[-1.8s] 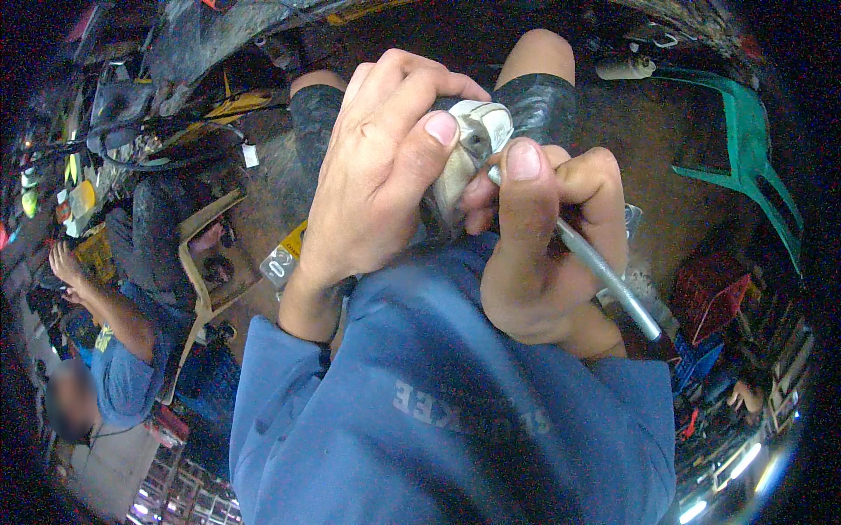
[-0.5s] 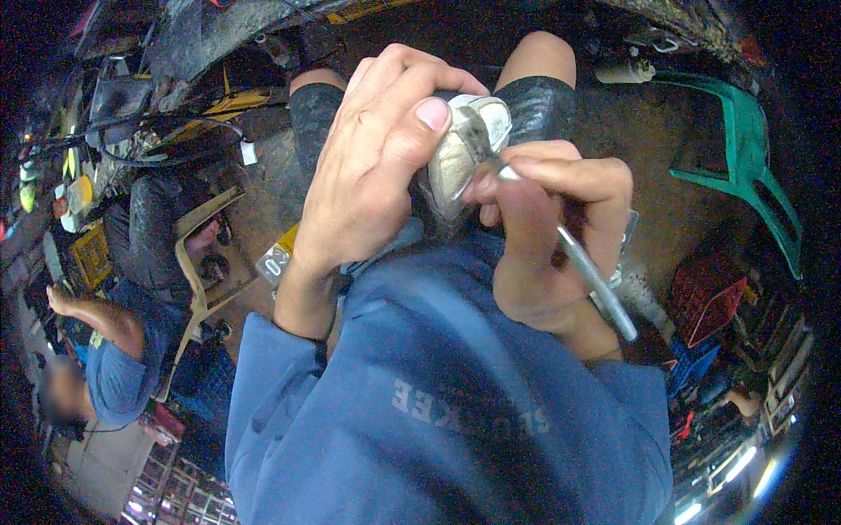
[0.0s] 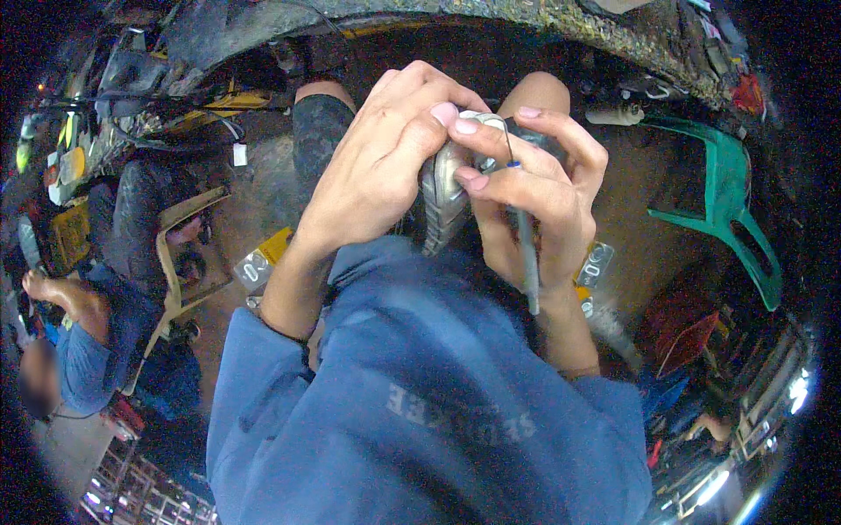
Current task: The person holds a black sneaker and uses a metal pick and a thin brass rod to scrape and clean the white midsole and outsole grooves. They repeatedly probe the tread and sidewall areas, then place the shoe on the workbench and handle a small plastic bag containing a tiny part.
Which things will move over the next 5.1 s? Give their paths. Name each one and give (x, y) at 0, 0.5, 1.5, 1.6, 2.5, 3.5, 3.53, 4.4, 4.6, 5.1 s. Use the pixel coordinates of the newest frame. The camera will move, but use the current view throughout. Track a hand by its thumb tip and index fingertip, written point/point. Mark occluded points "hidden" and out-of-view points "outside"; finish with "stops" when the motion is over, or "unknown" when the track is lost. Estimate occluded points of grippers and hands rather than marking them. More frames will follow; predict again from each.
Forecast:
black sneaker with white sole: (448, 181) (456, 181) (456, 181) (455, 181) (459, 180) (463, 172) stops
slim metal craft knife: (526, 230) (540, 220) (544, 215) (547, 212) (544, 207) (577, 214) (578, 214) (603, 180) (615, 177) (662, 184)
piece of clear plastic tape: hidden hidden hidden hidden (487, 154) (505, 168) (506, 168) (529, 145) (540, 139) (561, 117)
left hand: (444, 114)/(469, 114) (453, 111)/(474, 113) (455, 107)/(477, 108) (454, 106)/(478, 109) (460, 106)/(482, 108) (453, 99)/(475, 105) (453, 99)/(475, 105) (467, 107)/(488, 102) (474, 113)/(491, 101) (479, 129)/(491, 108)
right hand: (454, 171)/(479, 177) (466, 170)/(487, 180) (469, 162)/(496, 167) (474, 163)/(494, 166) (483, 160)/(504, 165) (523, 169)/(545, 169) (525, 168)/(547, 168) (556, 128)/(573, 107) (569, 118)/(588, 98) (622, 112)/(645, 95)

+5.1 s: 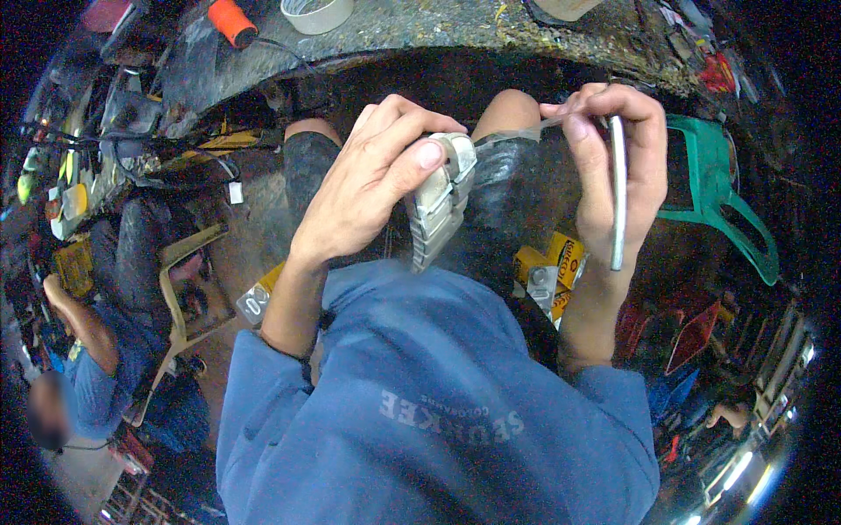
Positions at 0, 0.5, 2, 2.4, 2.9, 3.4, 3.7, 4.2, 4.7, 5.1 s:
black sneaker with white sole: (436, 197) (430, 192) (419, 164) (451, 161) (451, 196) (460, 184) (460, 185) (473, 190) (471, 163) (427, 10)
slim metal craft knife: (619, 177) (618, 145) (480, 123) (509, 143) (528, 157) (543, 169) (541, 168) (558, 182) (595, 177) (639, 202)
piece of clear plastic tape: (515, 131) (558, 93) (443, 83) hidden hidden hidden hidden hidden (570, 121) (604, 136)
left hand: (440, 154)/(454, 132) (436, 188)/(444, 119) (441, 216)/(432, 196) (522, 174)/(533, 74) (670, 85)/(667, 74) (633, 30)/(628, 27) (632, 29)/(650, 34) (661, 106)/(675, 68) (509, 171)/(514, 91) outside
right hand: (572, 116)/(591, 96) (582, 88)/(592, 78) (456, 90)/(465, 81) (494, 115)/(492, 106) (525, 134)/(522, 126) (529, 141)/(530, 131) (527, 135)/(530, 131) (547, 143)/(553, 140) (579, 132)/(591, 130) (626, 151)/(635, 147)

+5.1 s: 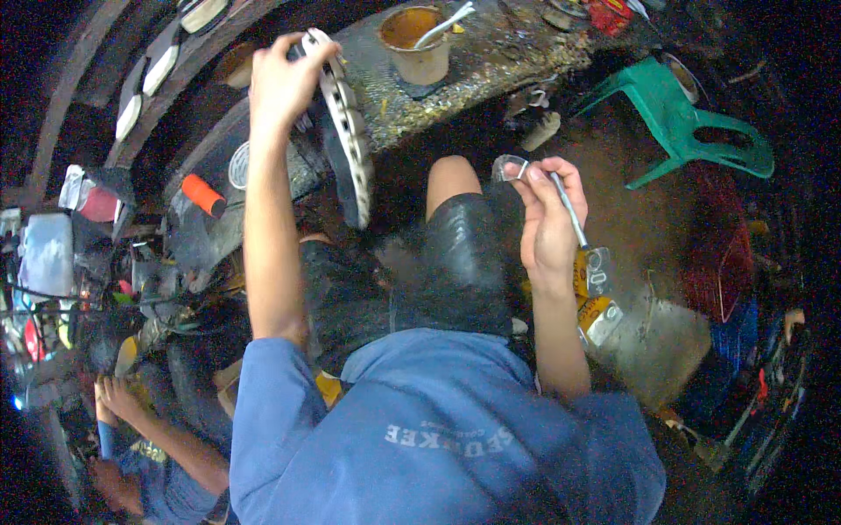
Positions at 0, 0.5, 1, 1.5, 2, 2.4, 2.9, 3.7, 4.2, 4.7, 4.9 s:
black sneaker with white sole: (336, 131) (363, 103) (356, 101) stops
slim metal craft knife: (568, 206) (586, 224) (558, 223) (556, 232) (541, 232) (535, 243) (537, 244) (534, 252) (532, 242) (537, 218) (543, 217)
piece of clear plastic tape: (509, 168) (526, 180) (493, 178) (464, 184) (462, 203) (453, 206) (451, 216) (461, 219) (460, 211) (466, 198) (474, 202)
left hand: (333, 49)/(298, 36) (370, 43)/(342, 32) (479, 193)/(466, 173) (446, 184)/(441, 178) (443, 206)/(439, 192) (441, 210)/(438, 203) (438, 208)/(434, 199) (449, 222)/(446, 209) (427, 210)/(426, 193) (384, 182)/(378, 154) (391, 186)/(389, 167)
right hand: (533, 169)/(542, 159) (542, 184)/(564, 167) (492, 190)/(537, 160) (518, 185)/(542, 163) (453, 216)/(498, 172) (460, 203)/(491, 182) (458, 206)/(489, 179) (460, 220)/(491, 182) (460, 215)/(486, 175) (477, 201)/(489, 159) (509, 199)/(498, 159)

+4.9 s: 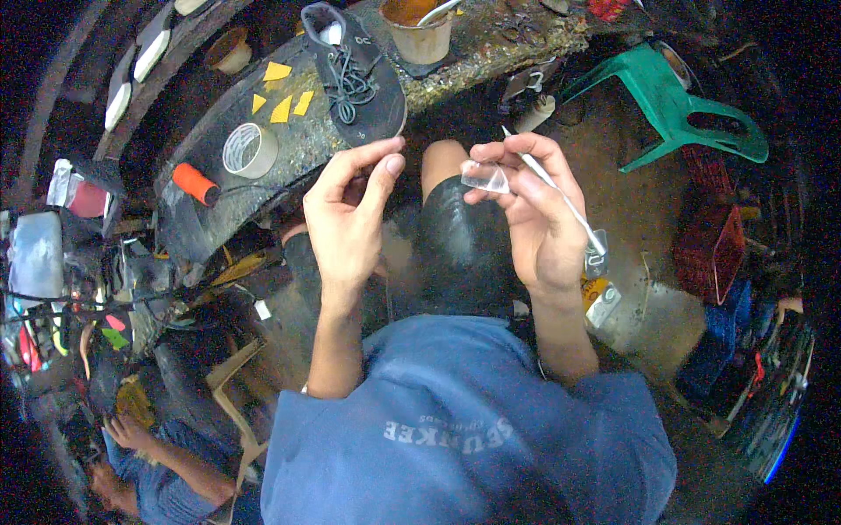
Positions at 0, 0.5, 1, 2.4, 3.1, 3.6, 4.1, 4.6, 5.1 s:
slim metal craft knife: (556, 192) (514, 217) (520, 227) (595, 200) (623, 198) (619, 195) (589, 183) (575, 196) (576, 208)
piece of clear plastic tape: (486, 177) (464, 167) (494, 179) (561, 160) (582, 161) (580, 159) (533, 159) (510, 169) (509, 174)
left hand: (398, 163)/(394, 144) (393, 186)/(414, 170) (444, 210)/(445, 190) (499, 143)/(496, 144) (542, 25)/(536, 50) (546, 34)/(537, 17) (289, 111)/(268, 117) (281, 111)/(272, 108) (273, 88)/(261, 78)
right hand: (523, 174)/(508, 134) (433, 214)/(495, 140) (453, 205)/(514, 153) (548, 169)/(581, 139) (604, 161)/(607, 137) (600, 159)/(602, 137) (566, 155)/(559, 126) (522, 174)/(540, 137) (520, 173)/(546, 144)

